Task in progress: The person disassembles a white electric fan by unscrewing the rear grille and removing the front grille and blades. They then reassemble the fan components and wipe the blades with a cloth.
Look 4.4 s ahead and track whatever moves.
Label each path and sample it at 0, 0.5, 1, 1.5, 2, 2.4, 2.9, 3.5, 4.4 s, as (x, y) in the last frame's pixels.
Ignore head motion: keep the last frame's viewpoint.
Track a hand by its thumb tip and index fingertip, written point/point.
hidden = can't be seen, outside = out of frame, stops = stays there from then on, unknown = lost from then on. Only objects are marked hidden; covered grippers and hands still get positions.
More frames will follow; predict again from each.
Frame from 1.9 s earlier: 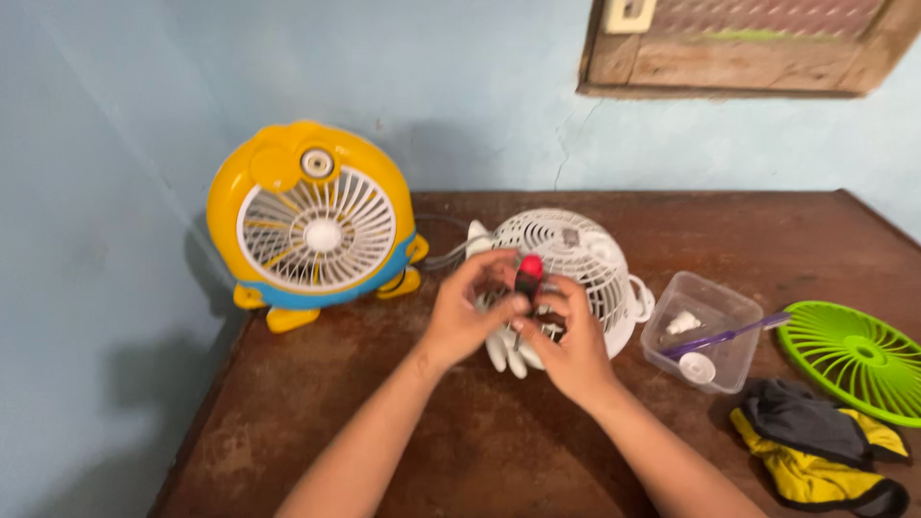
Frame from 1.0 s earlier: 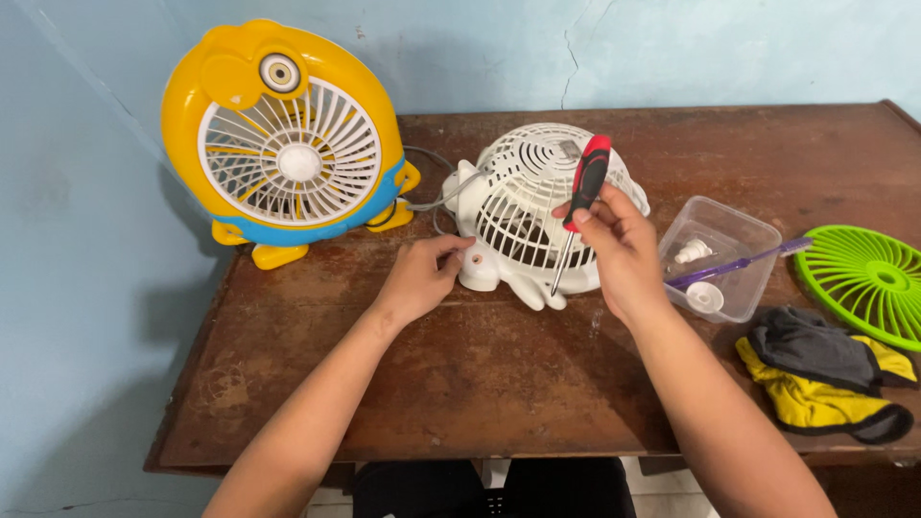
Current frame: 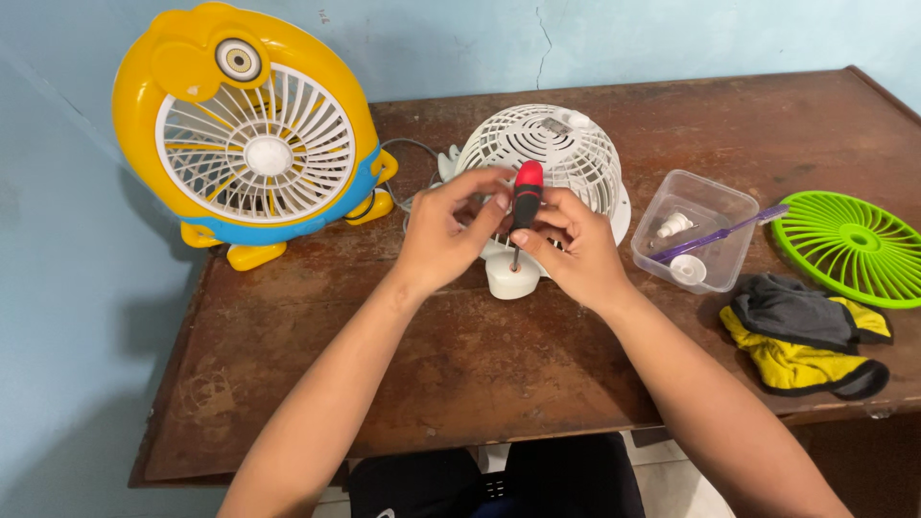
left hand: (500, 204)/(509, 175) (511, 226)/(507, 167) (507, 219)/(497, 156) (517, 229)/(509, 169) (511, 221)/(500, 164) (525, 232)/(503, 175) (520, 230)/(504, 172) (523, 232)/(502, 171) (526, 244)/(512, 188)
right hand: (519, 236)/(523, 198) (518, 240)/(505, 226) (522, 239)/(513, 236) (521, 237)/(515, 233) (527, 229)/(515, 227) (526, 243)/(525, 218) (530, 235)/(516, 225) (530, 238)/(531, 218) (520, 237)/(538, 195)

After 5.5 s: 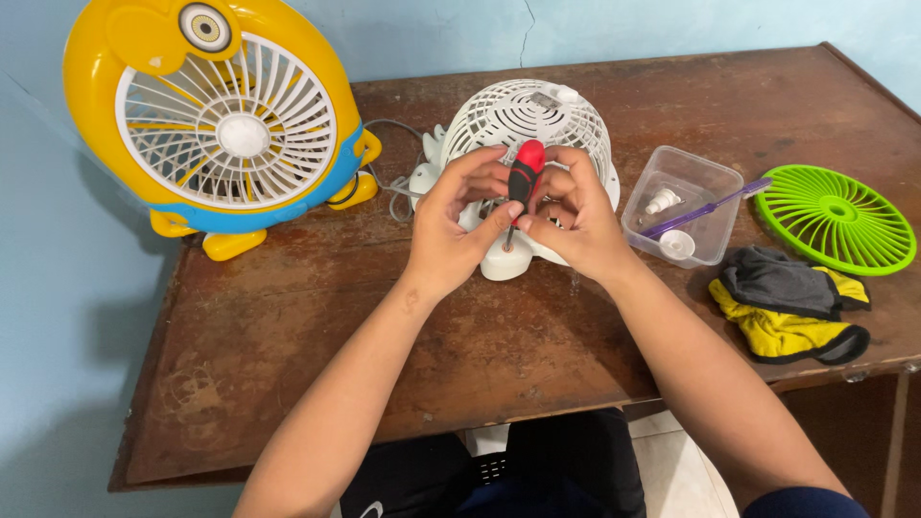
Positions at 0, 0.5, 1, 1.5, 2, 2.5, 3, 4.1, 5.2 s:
red and black screwdriver: (521, 187) (520, 184) (519, 183) (523, 185) (613, 188) (669, 231) (667, 221) stops
white fan body with rear grille and blades: (528, 151) (528, 151) (528, 151) (528, 151) (528, 151) (515, 165) (527, 165) (487, 129) (468, 142)
white front fan grille: hidden hidden hidden hidden hidden hidden hidden (570, 124) (547, 138)
left hand: (519, 209)/(505, 150) (524, 211)/(506, 148) (521, 208)/(501, 144) (511, 205)/(494, 137) (544, 245)/(559, 230) (562, 264)/(591, 239) (560, 259)/(579, 229) (512, 241)/(516, 221) (506, 233)/(479, 163)
right hand: (522, 223)/(538, 159) (524, 220)/(542, 166) (520, 223)/(533, 161) (527, 221)/(537, 154) (633, 201)/(649, 145) (683, 232)/(682, 226) (595, 257)/(595, 249) (556, 213)/(580, 169) (549, 184)/(540, 165)

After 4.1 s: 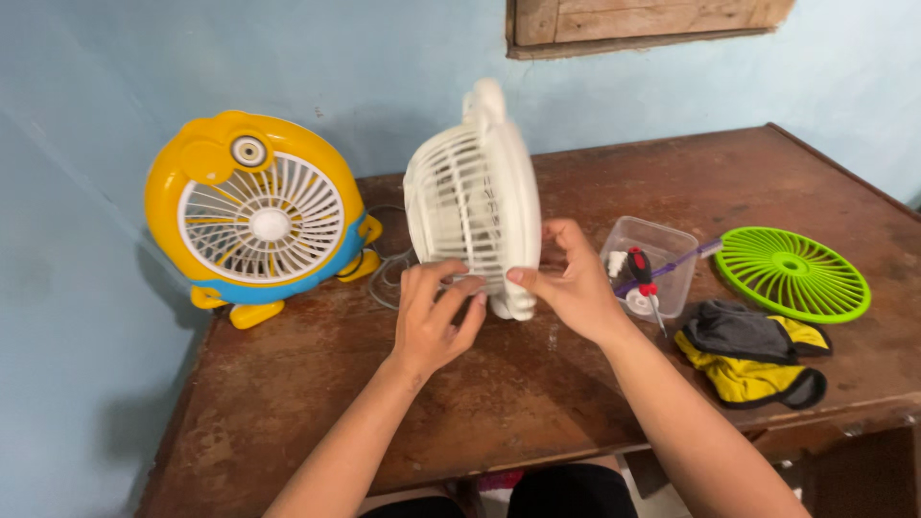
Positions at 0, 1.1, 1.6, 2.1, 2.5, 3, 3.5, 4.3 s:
white fan body with rear grille and blades: (458, 209) (444, 220) (445, 228) (446, 238) (446, 238) (447, 240) (444, 232) (447, 224)
white front fan grille: (515, 201) (499, 213) (492, 224) (490, 225) (492, 218) (503, 211) (492, 215) (506, 212)
left hand: (480, 296)/(479, 278) (472, 289)/(444, 235) (454, 276)/(443, 247) (460, 169)/(442, 125) (460, 177)/(451, 116) (472, 187)/(454, 119) (472, 178)/(452, 109) (494, 242)/(475, 172)
right hand: (514, 270)/(532, 234) (505, 248)/(500, 233) (476, 161)/(495, 126) (467, 157)/(469, 116) (473, 150)/(479, 112) (487, 145)/(489, 110) (483, 171)/(485, 133) (510, 223)/(524, 178)

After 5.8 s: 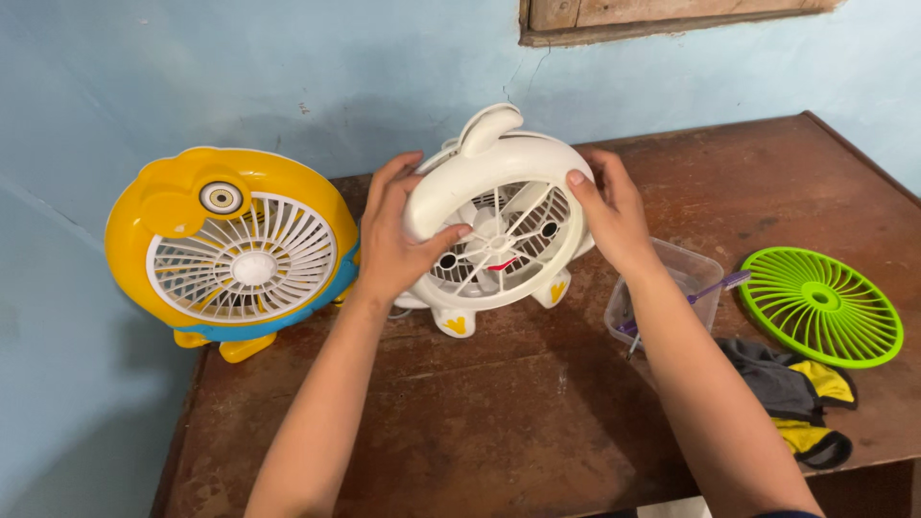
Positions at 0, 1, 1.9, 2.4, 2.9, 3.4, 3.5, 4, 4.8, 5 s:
white fan body with rear grille and blades: (482, 219) (518, 208) (516, 204) (515, 208) (510, 207) (508, 203) (508, 201) (510, 195) (508, 192) (515, 186)
white front fan grille: (498, 233) (476, 215) (465, 200) (451, 203) (396, 210) (398, 219) (396, 226) (366, 257) (382, 262) (405, 249)
left hand: (468, 230)/(429, 180) (536, 307)/(495, 233) (482, 290)/(448, 208) (481, 295)/(435, 207) (412, 261)/(370, 203) (408, 278)/(369, 216) (392, 286)/(358, 224) (316, 343)/(312, 296) (318, 345)/(329, 294) (348, 327)/(349, 270)
right hand: (573, 173)/(577, 154) (546, 248)/(551, 235) (499, 291)/(513, 239) (503, 288)/(514, 237) (511, 282)/(526, 231) (509, 285)/(522, 235) (507, 284)/(527, 231) (495, 307)/(541, 226) (475, 270)/(520, 190) (523, 247)/(550, 204)

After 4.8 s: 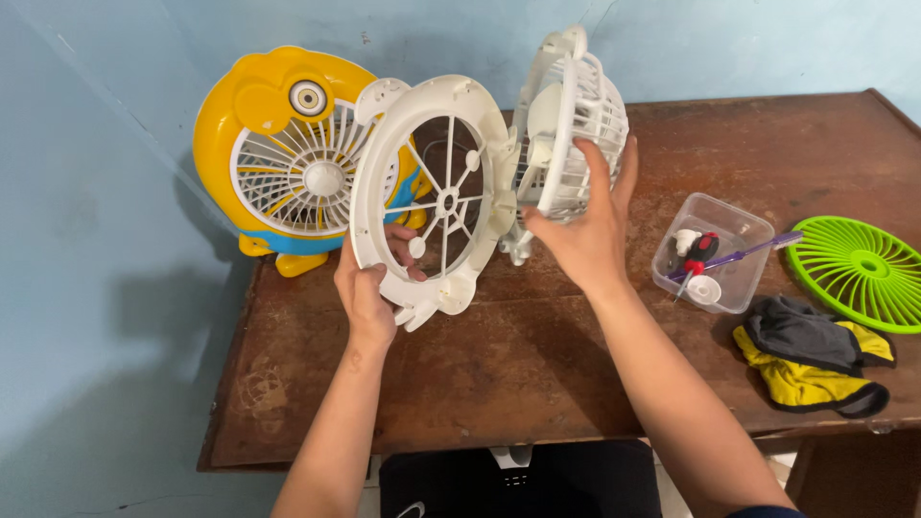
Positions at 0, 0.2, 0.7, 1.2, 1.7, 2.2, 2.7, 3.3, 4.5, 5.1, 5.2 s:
white fan body with rear grille and blades: (568, 141) (576, 136) (600, 133) (627, 127) (625, 114) (622, 118) (615, 121) stops
white front fan grille: (442, 199) (464, 188) (479, 177) (505, 187) (524, 209) (519, 219) (523, 245) (555, 228) (515, 222) stops
left hand: (378, 269)/(389, 225) (405, 256)/(408, 205) (414, 242)/(420, 201) (421, 222)/(443, 197) (423, 219)/(451, 182) (419, 214)/(470, 209) (421, 221)/(473, 224) (455, 248)/(466, 209) (402, 260)/(407, 222) (409, 264)/(412, 219) (410, 266)/(414, 218)
right hand: (526, 217)/(581, 139) (576, 198)/(610, 154) (655, 144)/(668, 143) (685, 139)/(700, 121) (672, 150)/(703, 125) (663, 162)/(704, 124) (599, 194)/(621, 166) (641, 200)/(654, 184) (593, 237)/(609, 214) (440, 274)/(414, 244) (439, 272)/(416, 243)

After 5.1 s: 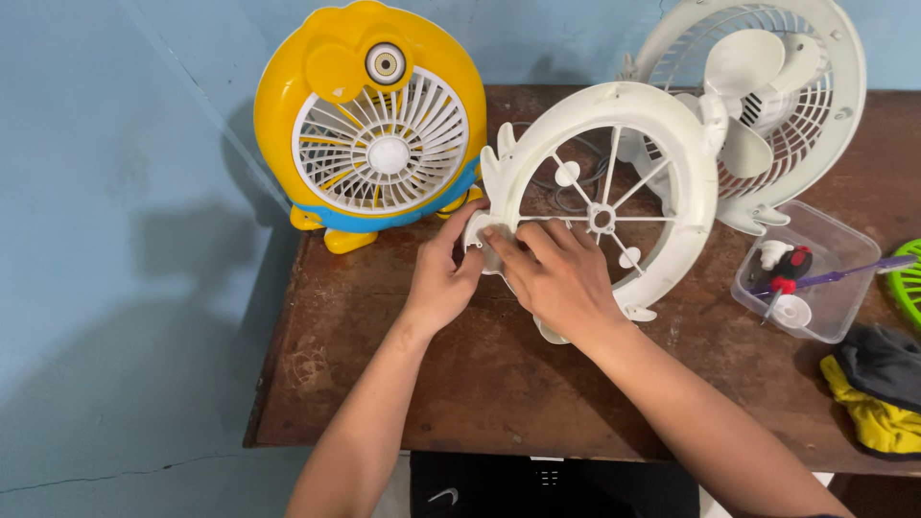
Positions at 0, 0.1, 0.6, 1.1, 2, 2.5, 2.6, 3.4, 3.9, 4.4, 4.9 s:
white front fan grille: (602, 217) (599, 216) (597, 216) (599, 216) (573, 165) (591, 119) (606, 128) (550, 149) (575, 149) (588, 148) (586, 147)
left hand: (475, 251)/(483, 201) (476, 253)/(484, 201) (486, 260)/(493, 210) (495, 268)/(498, 208) (511, 274)/(492, 206) (587, 260)/(574, 209) (593, 266)/(585, 217) (567, 276)/(561, 251) stops
right hand: (510, 267)/(487, 231) (509, 264)/(488, 230) (510, 267)/(490, 241) (519, 275)/(495, 257) (533, 259)/(508, 235) (593, 243)/(596, 186) (583, 248)/(588, 198) (572, 259)/(565, 237) (573, 251)/(565, 240) stops

